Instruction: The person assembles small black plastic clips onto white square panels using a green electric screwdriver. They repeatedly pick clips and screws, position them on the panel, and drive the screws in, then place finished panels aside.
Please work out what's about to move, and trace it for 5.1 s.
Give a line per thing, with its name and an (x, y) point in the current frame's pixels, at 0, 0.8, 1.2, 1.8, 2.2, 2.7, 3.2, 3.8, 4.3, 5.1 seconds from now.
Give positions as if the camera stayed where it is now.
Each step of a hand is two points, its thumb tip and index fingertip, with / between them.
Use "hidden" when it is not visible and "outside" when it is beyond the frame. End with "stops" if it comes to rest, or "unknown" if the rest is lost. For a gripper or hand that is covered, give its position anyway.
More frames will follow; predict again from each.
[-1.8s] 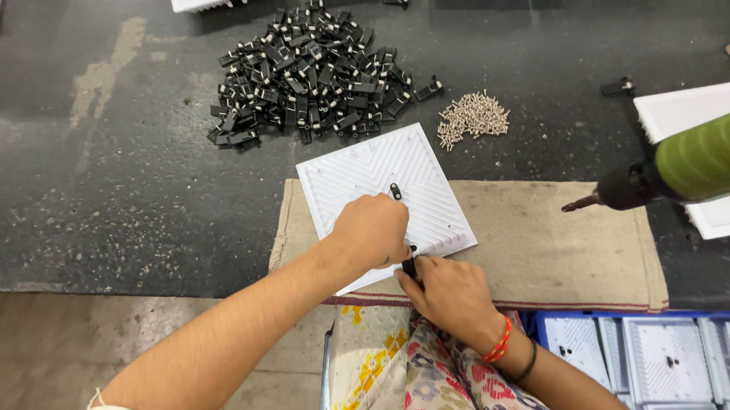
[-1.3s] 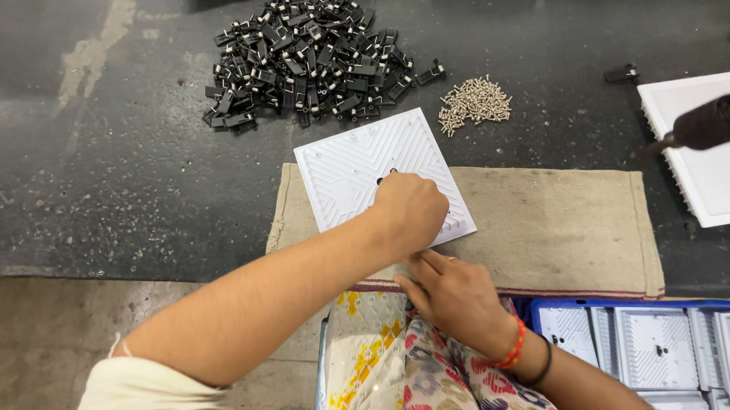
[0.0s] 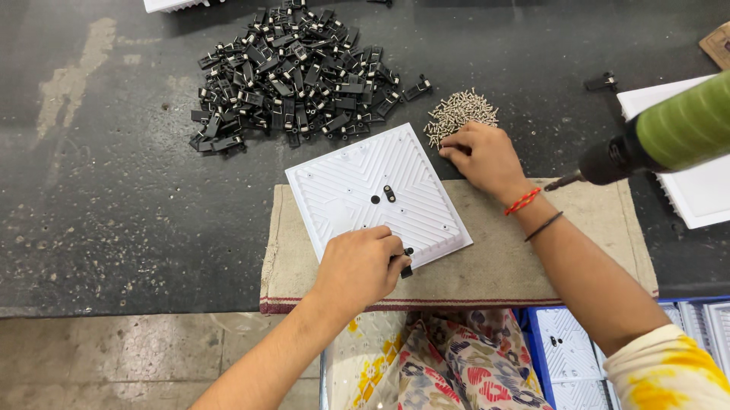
green electric screwdriver: (673, 134) (673, 134) (673, 134) (612, 156) (578, 196) (570, 195) (556, 183) (575, 149) outside outside
left hand: (405, 261)/(393, 260) (417, 254)/(402, 252) (416, 254)/(401, 252) (414, 255)/(399, 255) (417, 254)/(403, 252) (417, 255)/(403, 252) (417, 253)/(405, 251) (417, 255)/(404, 250) (412, 118)/(416, 119) (407, 191)/(412, 191)
right hand: (444, 150)/(444, 141) (431, 248)/(428, 237) (439, 259)/(424, 242) (559, 147)/(583, 130) (489, 197)/(513, 190) (477, 202)/(503, 192) (455, 208)/(481, 196) (463, 188)/(489, 168) (637, 161)/(673, 146) (616, 180)/(648, 173)

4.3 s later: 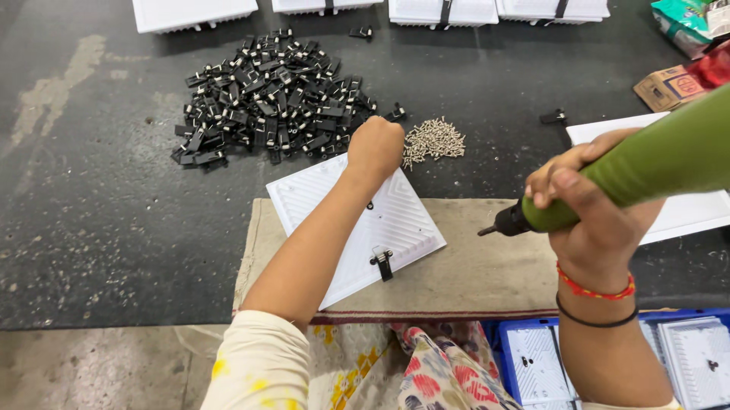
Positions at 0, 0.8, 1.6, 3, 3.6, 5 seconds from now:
white square panel: (363, 228) (363, 228) (363, 228) (363, 228) (363, 228) (369, 273)
green electric screwdriver: (639, 165) (649, 173) (599, 186) (482, 185) (452, 197) (659, 146)
black plastic clip: (383, 264) (383, 264) (383, 264) (383, 264) (383, 264) (368, 329)
left hand: (388, 142)/(391, 143) (382, 205)/(386, 205) (379, 263)/(381, 257) (380, 277)/(358, 233) (378, 277)/(358, 233) (387, 332)/(367, 318)
right hand: (568, 174)/(594, 163) (555, 192)/(578, 185) (496, 213)/(520, 197) (401, 217)/(424, 196) (379, 229)/(396, 211) (619, 182)/(563, 150)

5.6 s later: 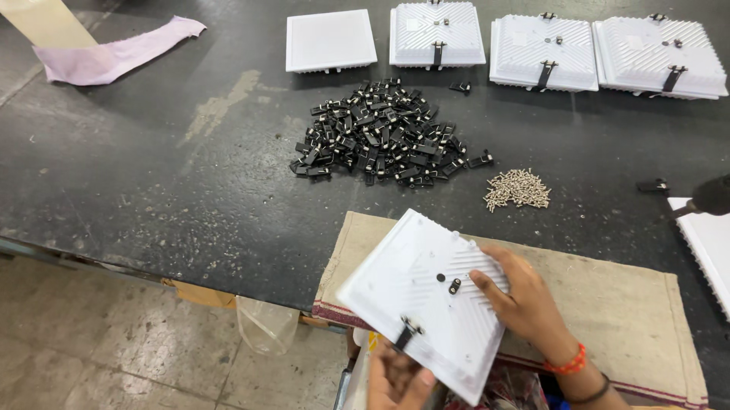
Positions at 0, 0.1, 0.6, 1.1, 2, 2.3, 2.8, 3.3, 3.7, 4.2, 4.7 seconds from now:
white square panel: (428, 302) (420, 297) (422, 262) (423, 256) (432, 237) stops
black plastic clip: (406, 334) (385, 304) (389, 210) (399, 202) (413, 189) stops
black plastic clip: hidden hidden hidden hidden hidden (412, 271) (456, 308) (455, 309) (452, 310) (456, 332) (457, 309)
black plastic clip: hidden hidden hidden hidden (331, 179) (307, 188) stops
left hand: (428, 371)/(393, 333) (405, 340)/(372, 305) (385, 237)/(396, 214) (411, 262)/(386, 230) (335, 186)/(332, 170) (410, 286)/(414, 274) (448, 321)/(450, 294) (442, 313)/(443, 302) (440, 312)/(444, 317) (442, 332)/(450, 335) (447, 304)/(434, 296)
right hand: (479, 276)/(487, 252) (484, 283)/(488, 263) (492, 285)/(505, 251) (491, 294)/(503, 264) (488, 286)/(501, 268) (476, 305)/(482, 281) (470, 318)/(467, 306) (471, 322)/(466, 307) (466, 311)/(462, 313) (468, 339)/(463, 344) (460, 315)/(466, 323)

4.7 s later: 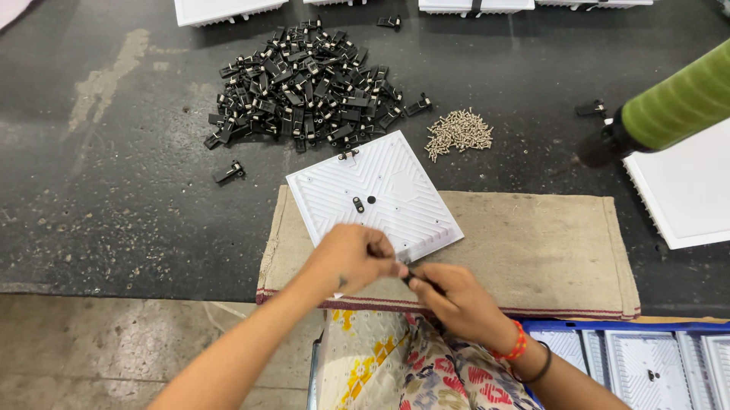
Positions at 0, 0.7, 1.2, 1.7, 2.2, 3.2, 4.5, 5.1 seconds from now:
green electric screwdriver: (673, 110) (673, 110) (673, 110) (673, 110) (673, 110) (673, 110) (673, 110) (661, 133)
black plastic clip: (411, 277) (404, 259) (400, 258) (404, 246) (401, 251) stops
left hand: (399, 274)/(385, 268) (394, 255)/(381, 241) (390, 246)/(387, 239) (395, 243)/(387, 239) (399, 249)/(388, 251) stops
right hand: (413, 284)/(421, 289) (401, 277)/(421, 278) (405, 236)/(406, 232) (417, 220)/(412, 214) (451, 152)/(446, 147) (449, 162)/(446, 160) (411, 243)/(416, 236) (658, 114)/(672, 106)

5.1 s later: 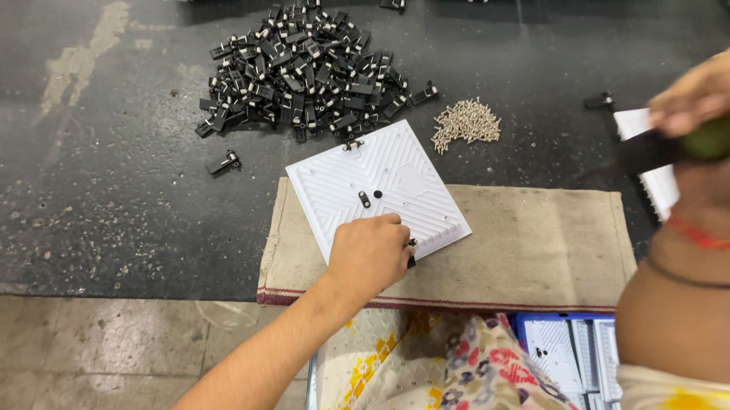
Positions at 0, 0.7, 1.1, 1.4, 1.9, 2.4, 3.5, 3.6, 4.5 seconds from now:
green electric screwdriver: (696, 139) (578, 178) (578, 172) (579, 155) (571, 134) outside outside outside (722, 135)
left hand: (408, 252)/(396, 251) (412, 251)/(399, 251) (412, 249)/(400, 251) (412, 248)/(399, 250) (413, 248)/(402, 249) (412, 152)/(416, 152) (443, 144)/(443, 150) (443, 143)/(443, 149) (395, 244)/(399, 227)
right hand: (717, 123)/outside (467, 201)/(489, 189) (453, 204)/(476, 188) (439, 208)/(463, 188) (430, 206)/(453, 186) (582, 166)/(607, 153) (604, 171)/(625, 158) (604, 171)/(624, 158) (538, 196)/(558, 175)

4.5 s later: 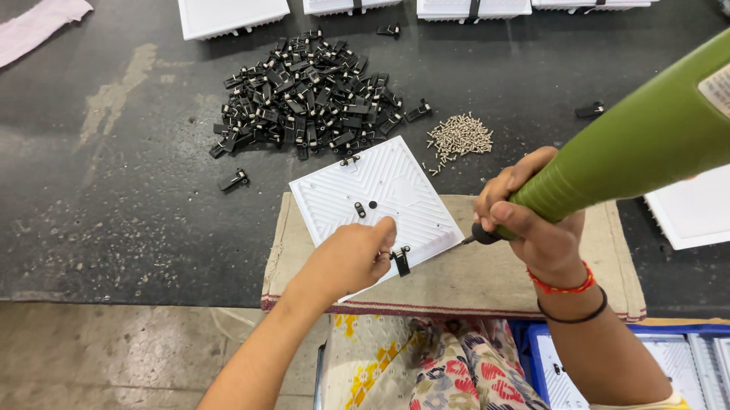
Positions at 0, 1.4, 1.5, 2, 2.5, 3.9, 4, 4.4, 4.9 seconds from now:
white square panel: (375, 216) (375, 216) (375, 216) (375, 216) (375, 216) (370, 209) (372, 207) (370, 200) (369, 205)
green electric screwdriver: (627, 142) (528, 154) (521, 150) (503, 149) (532, 131) (700, 150) (649, 171) (564, 201) (585, 200)
black plastic clip: (349, 159) (349, 159) (349, 159) (349, 159) (349, 159) (352, 153) (353, 150) (354, 146) (367, 148)
black plastic clip: (400, 261) (400, 261) (400, 261) (400, 261) (400, 261) (386, 254) (384, 254) (382, 253) (374, 258)
left hand: (384, 256)/(387, 239) (404, 274)/(371, 215) (405, 274)/(371, 215) (408, 273)/(372, 216) (398, 284)/(389, 247) (394, 266)/(370, 273) (391, 264)/(371, 272) (388, 257)/(375, 266) (386, 263)/(369, 273)
right hand: (503, 205)/(519, 184) (399, 223)/(414, 205) (396, 223)/(410, 205) (389, 230)/(402, 212) (518, 203)/(458, 142) outside/(683, 66) outside/(635, 96) (637, 239)/(558, 161) (652, 229)/(567, 169)

